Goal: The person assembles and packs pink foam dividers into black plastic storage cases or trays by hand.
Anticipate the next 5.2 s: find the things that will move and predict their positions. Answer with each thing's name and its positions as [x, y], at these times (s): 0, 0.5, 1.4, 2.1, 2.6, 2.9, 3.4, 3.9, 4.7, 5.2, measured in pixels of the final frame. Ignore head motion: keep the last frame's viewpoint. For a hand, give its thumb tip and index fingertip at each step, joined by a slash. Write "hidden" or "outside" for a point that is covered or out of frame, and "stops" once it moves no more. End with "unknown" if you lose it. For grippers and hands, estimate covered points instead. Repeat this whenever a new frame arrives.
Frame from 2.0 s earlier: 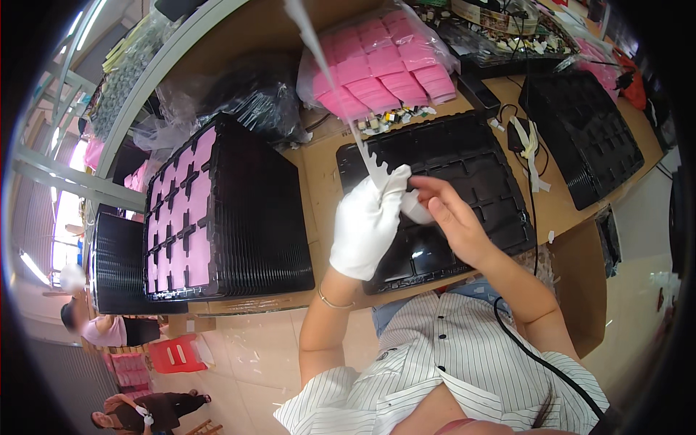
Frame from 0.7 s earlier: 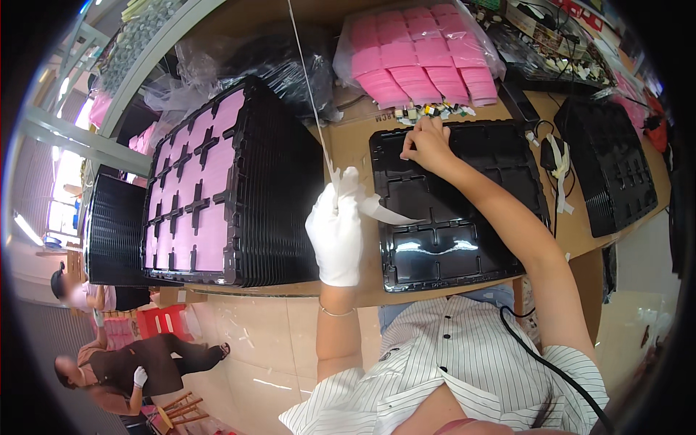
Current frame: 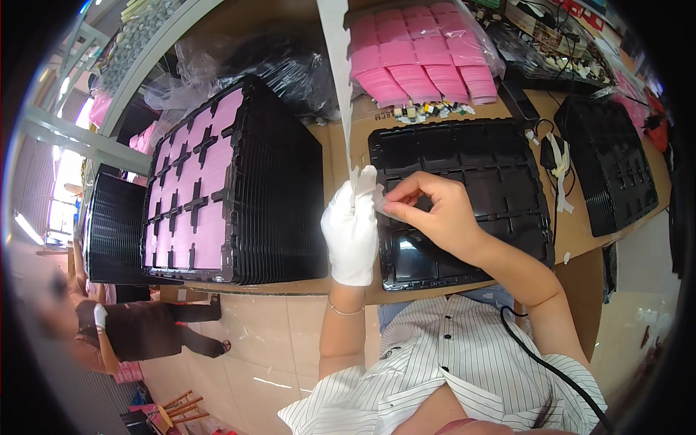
long white notched tape strip: [341, 82] [297, 90] [339, 66] [343, 44] [368, 65] [374, 81] [328, 110] [377, 89] [462, 47] [462, 47]
short strip of tape backing paper: hidden hidden hidden hidden hidden hidden hidden hidden [493, 222] [511, 219]
small white tape tab: hidden hidden hidden hidden hidden [420, 201] [414, 260] [421, 259] stops
left hand: [365, 185]/[368, 172] [328, 193]/[325, 171] [380, 168]/[379, 155] [403, 160]/[390, 154] [400, 171]/[402, 164] [401, 181]/[399, 182] [361, 166]/[366, 186] [412, 178]/[410, 187] [472, 195]/[470, 204] [490, 196]/[491, 201]
right hand: [391, 212]/[391, 197] [398, 156]/[404, 152] [403, 195]/[407, 183] [511, 140]/[523, 120] [425, 195]/[428, 185] [420, 205]/[424, 196] [417, 261]/[417, 250] [435, 212]/[434, 203] [502, 213]/[493, 199] [528, 238]/[527, 230]

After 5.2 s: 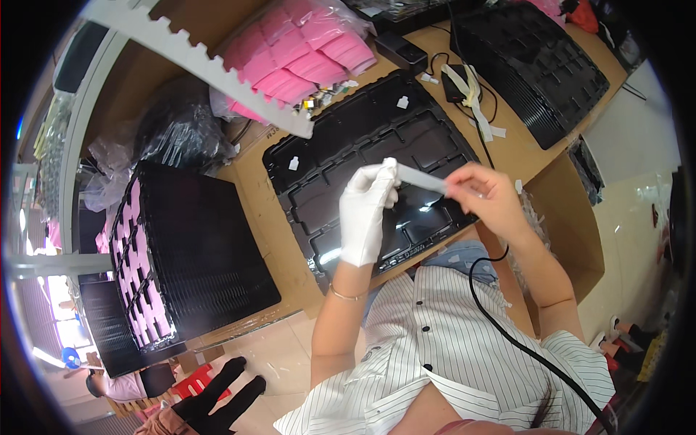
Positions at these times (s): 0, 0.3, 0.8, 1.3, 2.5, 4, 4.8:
short strip of tape backing paper: [422, 179] [446, 186] [515, 149] hidden hidden hidden hidden
small white tape tab: [345, 257] [345, 257] [345, 257] [345, 257] [356, 254] [306, 161] [310, 159]
left hand: [386, 167]/[390, 171] [383, 173]/[382, 165] [324, 233]/[322, 226] [331, 260]/[306, 246] [333, 262]/[319, 244] [333, 261]/[326, 248] [337, 260]/[331, 246]
right hand: [452, 191]/[447, 183] [479, 202]/[467, 187] [529, 155]/[523, 150] [513, 176]/[513, 167] [363, 247]/[364, 240] [313, 157]/[314, 147] [313, 149]/[314, 142]

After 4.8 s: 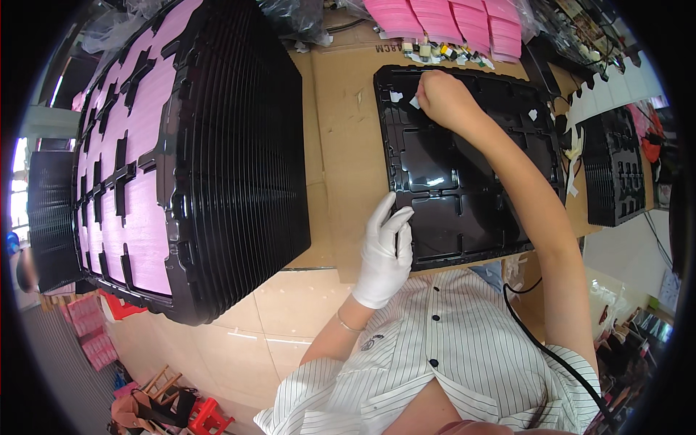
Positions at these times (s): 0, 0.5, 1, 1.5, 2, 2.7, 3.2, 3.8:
small white tape tab: [396, 97] [392, 96] [513, 184] hidden hidden hidden hidden hidden
left hand: [406, 228]/[408, 210] [405, 226]/[404, 210] [400, 226]/[400, 210] [402, 200]/[403, 180] [393, 198]/[399, 181] [401, 202]/[400, 183] [406, 202]/[397, 176] [386, 195]/[367, 167]
right hand: [419, 94]/[422, 88] [395, 95]/[399, 88] [514, 176]/[519, 172] [533, 113]/[535, 103] [521, 110]/[526, 106] [518, 110]/[525, 112] [576, 184]/[576, 181] [520, 79]/[514, 65]

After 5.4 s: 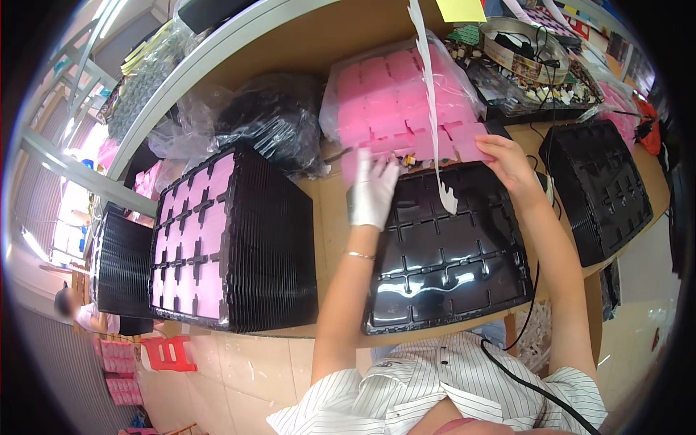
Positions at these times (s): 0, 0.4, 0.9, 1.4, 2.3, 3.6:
black plastic tray: [446, 248] [446, 248] [446, 248] [446, 248] [446, 248] [203, 224]
pink foam divider sheet: [411, 125] [433, 220] [435, 244] [436, 248] [436, 248] [196, 220]
left hand: [358, 158]/[369, 151] [374, 244]/[352, 224] [375, 284]/[357, 264] [377, 229]/[372, 224] [380, 279]/[385, 266] [132, 295]/[133, 285]
right hand: [474, 139]/[468, 134] [507, 241]/[507, 232] [509, 268]/[513, 258] [498, 208]/[496, 202] [499, 248]/[494, 234] [560, 259]/[546, 231]

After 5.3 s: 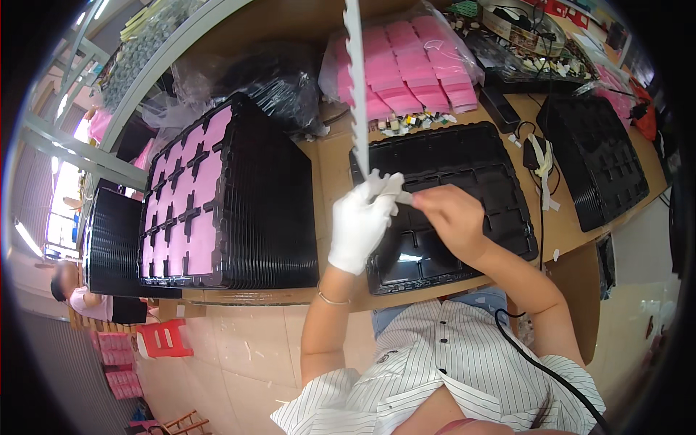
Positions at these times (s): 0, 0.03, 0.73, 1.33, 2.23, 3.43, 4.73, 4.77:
long white notched tape strip: [358, 87] [347, 89] [330, 105] [330, 94] [412, 111] [414, 108] [342, 139] [344, 140]
small white tape tab: [397, 202] [397, 202] [380, 165] stops
small white tape tab: hidden hidden hidden [423, 179] [430, 211] [481, 150] stops
left hand: [392, 185]/[393, 181] [384, 187]/[386, 185] [345, 189]/[350, 189] [362, 179]/[371, 184] [397, 206]/[405, 193] [455, 197]/[438, 202] [373, 194]/[370, 204] [373, 194]/[371, 205]
right hand: [418, 210]/[416, 203] [416, 215]/[412, 209] [363, 186]/[362, 188] [426, 174]/[427, 170] [434, 203]/[437, 213] [456, 229]/[455, 206] [401, 264]/[403, 260] [402, 263]/[405, 258]

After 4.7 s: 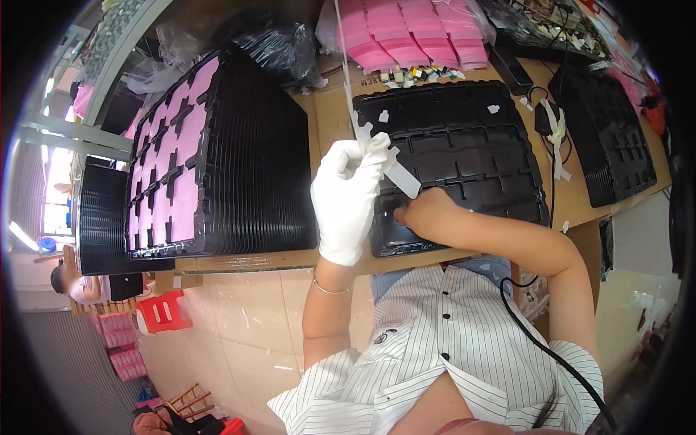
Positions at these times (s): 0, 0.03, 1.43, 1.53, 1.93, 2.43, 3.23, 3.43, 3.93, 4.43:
long white notched tape strip: [347, 78] [349, 79] [464, 71] stops
small white tape tab: [395, 216] [395, 217] [403, 220] [403, 220] [403, 220] [403, 220] [405, 221] [406, 219] [402, 230] [530, 251]
left hand: [382, 140]/[379, 153] [383, 140]/[379, 153] [387, 177]/[388, 176] [389, 180]/[389, 178] [396, 184]/[395, 183] [395, 184]/[393, 182] [380, 176]/[380, 171] [382, 177]/[382, 172] [392, 178]/[388, 176] [389, 181]/[385, 178]
right hand: [405, 224]/[408, 220] [407, 223]/[410, 218] [523, 207]/[529, 205] [523, 207]/[530, 206] [524, 207]/[530, 209] [527, 199]/[530, 194] [416, 215]/[418, 211] [416, 214]/[419, 210] [412, 224]/[414, 219] [524, 239]/[527, 239]

